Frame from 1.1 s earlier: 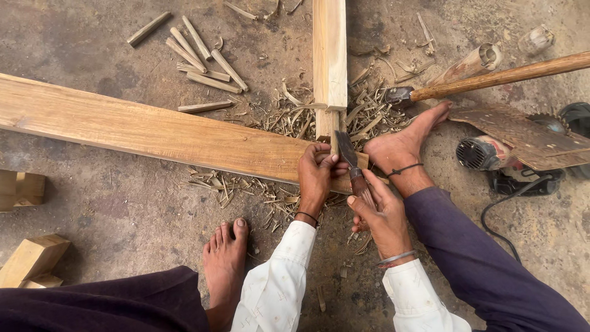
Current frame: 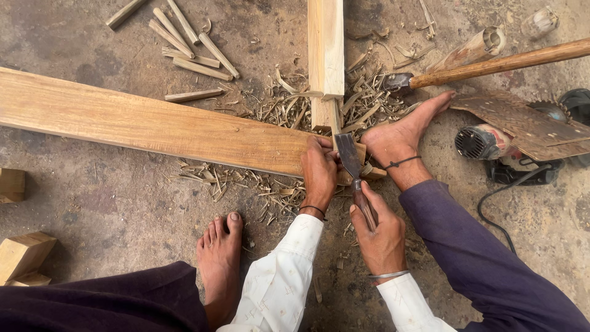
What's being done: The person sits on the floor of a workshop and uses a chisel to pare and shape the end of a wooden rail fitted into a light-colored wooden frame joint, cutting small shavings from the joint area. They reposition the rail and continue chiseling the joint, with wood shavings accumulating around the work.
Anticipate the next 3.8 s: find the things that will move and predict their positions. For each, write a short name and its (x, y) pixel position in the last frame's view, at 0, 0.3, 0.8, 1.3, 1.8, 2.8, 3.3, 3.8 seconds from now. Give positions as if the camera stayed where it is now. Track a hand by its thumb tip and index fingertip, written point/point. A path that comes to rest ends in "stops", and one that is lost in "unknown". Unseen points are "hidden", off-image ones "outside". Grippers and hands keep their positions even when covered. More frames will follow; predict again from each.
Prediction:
wide chisel with dark wooden handle: (356, 182) (354, 177) (358, 192) (357, 182) (354, 187) (353, 155) (353, 150) (356, 179)
right hand: (353, 211)/(363, 183) (354, 210)/(365, 183) (357, 217)/(366, 188) (356, 211)/(366, 184) (353, 207)/(362, 180) (351, 183)/(359, 161) (354, 164)/(362, 142) (356, 205)/(364, 180)

